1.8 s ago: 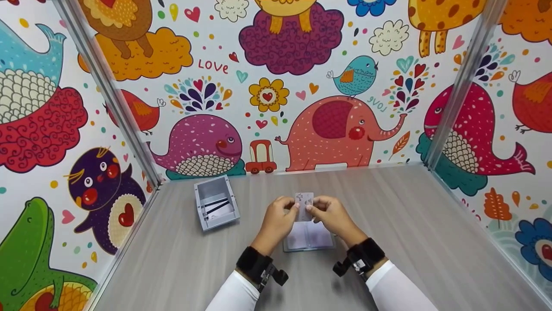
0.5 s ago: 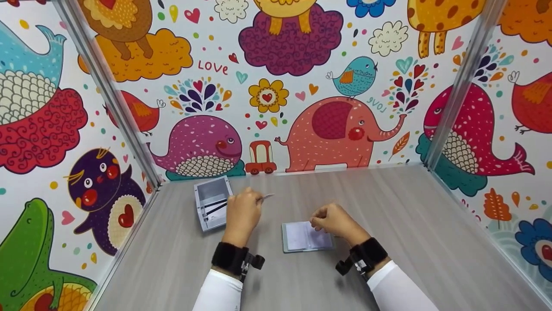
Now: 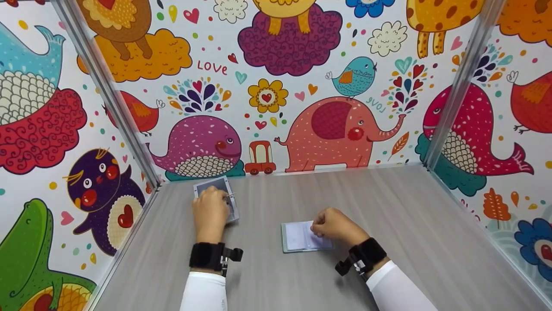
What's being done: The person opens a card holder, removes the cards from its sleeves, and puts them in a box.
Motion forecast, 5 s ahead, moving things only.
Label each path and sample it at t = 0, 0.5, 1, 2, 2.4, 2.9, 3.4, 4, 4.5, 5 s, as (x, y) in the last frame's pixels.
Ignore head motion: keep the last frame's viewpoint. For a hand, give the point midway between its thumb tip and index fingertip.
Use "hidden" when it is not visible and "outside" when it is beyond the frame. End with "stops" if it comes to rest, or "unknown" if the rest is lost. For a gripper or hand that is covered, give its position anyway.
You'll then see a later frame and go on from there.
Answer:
left hand: (224, 201) (215, 212) (218, 215) (227, 222) (232, 208) (267, 217) (281, 235) (287, 242) stops

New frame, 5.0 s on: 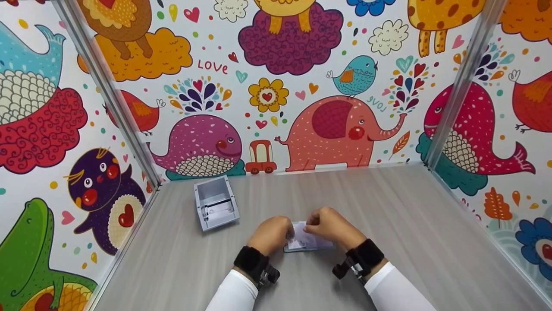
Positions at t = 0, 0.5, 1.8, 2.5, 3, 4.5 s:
right hand: (306, 234) (300, 246) (310, 226) (320, 232) (324, 235) (309, 236)

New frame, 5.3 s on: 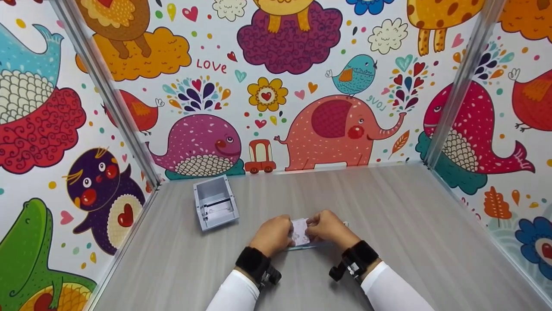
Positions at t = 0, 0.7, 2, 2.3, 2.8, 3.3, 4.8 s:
white printed card: (299, 232) (301, 230) (311, 218) (307, 214) (305, 208) (304, 208) hidden
left hand: (290, 244) (290, 245) (290, 248) (292, 233) (296, 213) (300, 212) (217, 204)
right hand: (306, 234) (307, 229) (314, 223) (311, 220) (309, 215) (307, 213) (310, 216)

